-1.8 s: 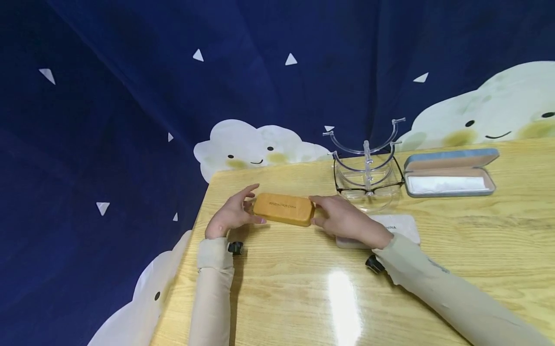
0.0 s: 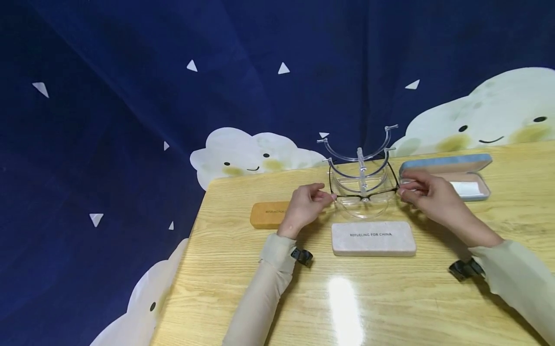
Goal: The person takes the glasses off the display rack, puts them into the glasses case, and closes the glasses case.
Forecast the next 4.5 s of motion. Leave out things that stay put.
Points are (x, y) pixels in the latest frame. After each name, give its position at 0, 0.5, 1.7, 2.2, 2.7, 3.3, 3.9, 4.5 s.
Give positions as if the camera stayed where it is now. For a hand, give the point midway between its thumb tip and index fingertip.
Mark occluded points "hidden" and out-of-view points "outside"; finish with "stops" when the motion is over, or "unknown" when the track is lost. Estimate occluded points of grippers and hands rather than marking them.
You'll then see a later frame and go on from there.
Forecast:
black half-frame glasses: (364, 197) (364, 196) (367, 197) (371, 196) (379, 197) (381, 193) (378, 188) (373, 189)
left hand: (332, 190) (336, 191) (334, 189) (334, 192) (337, 195) (334, 184) (332, 175) (329, 177)
right hand: (402, 183) (396, 183) (404, 181) (411, 178) (425, 177) (434, 173) (426, 170) (420, 182)

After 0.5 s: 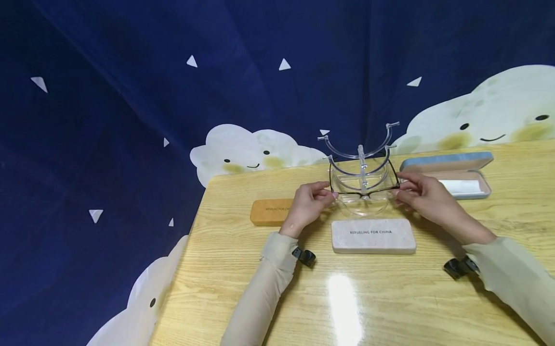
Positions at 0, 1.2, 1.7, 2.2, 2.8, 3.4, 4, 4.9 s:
black half-frame glasses: (364, 194) (367, 195) (371, 194) (380, 195) (382, 191) (379, 186) (374, 187) (372, 187)
left hand: (336, 189) (335, 187) (335, 189) (338, 192) (335, 182) (332, 172) stops
right hand: (396, 182) (404, 179) (412, 176) (427, 175) (435, 171) (427, 168) (421, 180) (421, 184)

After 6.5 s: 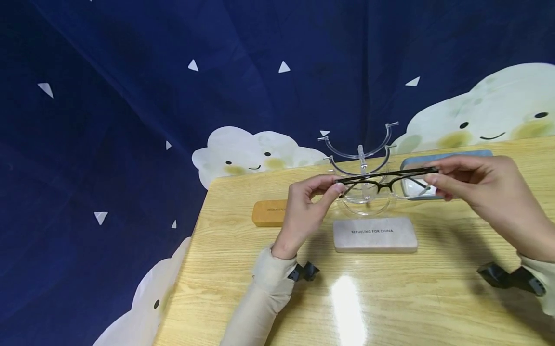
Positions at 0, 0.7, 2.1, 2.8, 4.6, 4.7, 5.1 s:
black half-frame glasses: (384, 185) (432, 176) (451, 180) (452, 184) (451, 193) (451, 193) hidden
blue glasses case: (443, 170) (443, 170) (443, 170) (443, 170) (467, 190) (467, 189) (462, 187)
left hand: (346, 184) (390, 175) (424, 192) (421, 195) (418, 196) stops
right hand: (428, 175) (480, 158) (494, 166) (491, 176) (495, 166) (493, 168) (489, 174)

